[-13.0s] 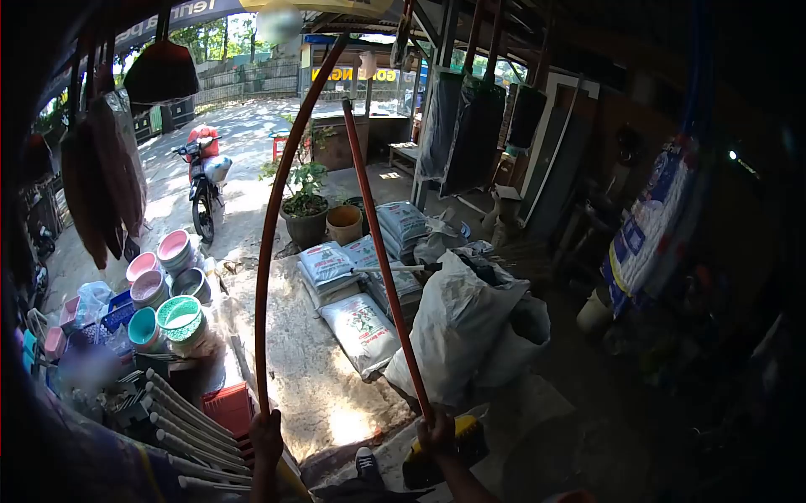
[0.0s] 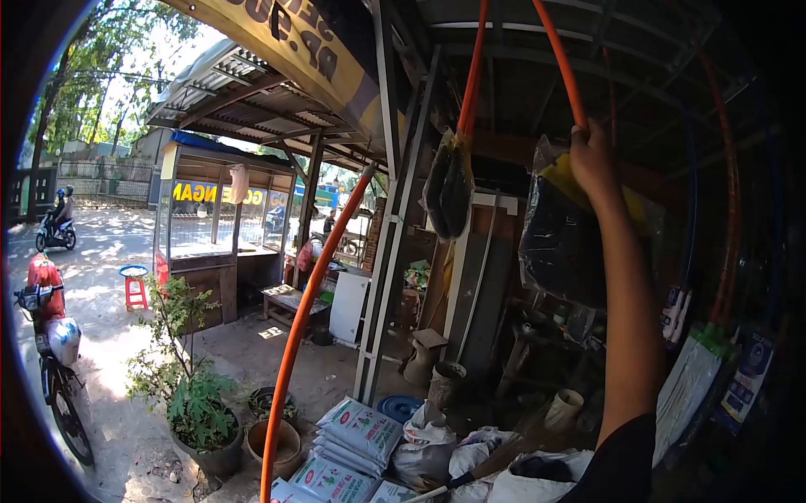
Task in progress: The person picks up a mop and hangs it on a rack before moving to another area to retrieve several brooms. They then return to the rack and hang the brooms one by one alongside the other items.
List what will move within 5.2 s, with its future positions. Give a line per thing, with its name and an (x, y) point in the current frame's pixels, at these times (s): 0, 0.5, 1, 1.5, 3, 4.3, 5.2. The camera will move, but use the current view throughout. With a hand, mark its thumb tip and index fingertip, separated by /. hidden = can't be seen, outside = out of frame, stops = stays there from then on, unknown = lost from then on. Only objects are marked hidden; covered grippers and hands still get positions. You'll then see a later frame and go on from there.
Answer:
orange-handled broom with yellow head and wrapped black bristles: (578, 116) (469, 141) stops
orange-handled broom with yellow head and wrapped black bristles: (278, 396) (283, 422) (318, 472) (309, 463) outside outside outside
left hand: outside (293, 487)/(295, 488) outside/(344, 495) outside (310, 478)/(307, 455) (315, 471)/(311, 447) (317, 479)/(315, 457)
right hand: (576, 126)/(580, 126) (384, 434)/(386, 398) outside outside/(337, 494) outside outside outside

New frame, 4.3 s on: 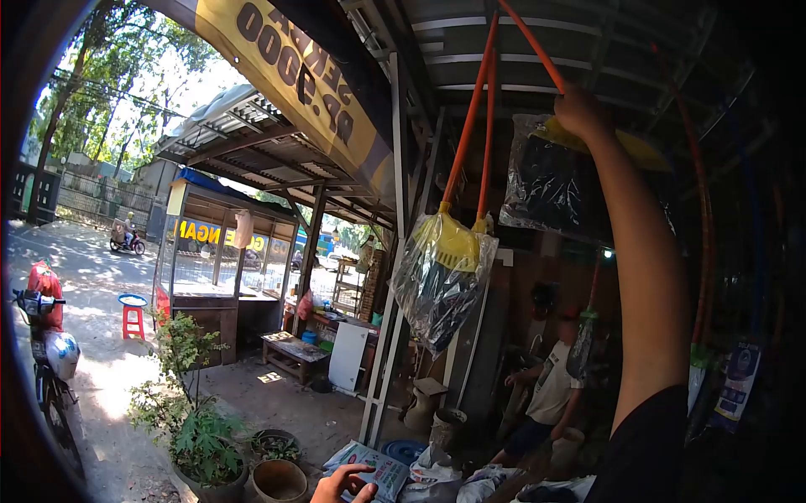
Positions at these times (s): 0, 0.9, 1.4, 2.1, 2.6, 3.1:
orange-handled broom with yellow head and wrapped black bristles: (560, 86) (567, 83) (570, 70) (575, 72) (580, 79) (594, 107)
right hand: (562, 98)/(563, 89) (572, 100)/(575, 93) (579, 92)/(582, 78) (590, 97)/(589, 72) (594, 101)/(590, 78) (610, 135)/(611, 107)

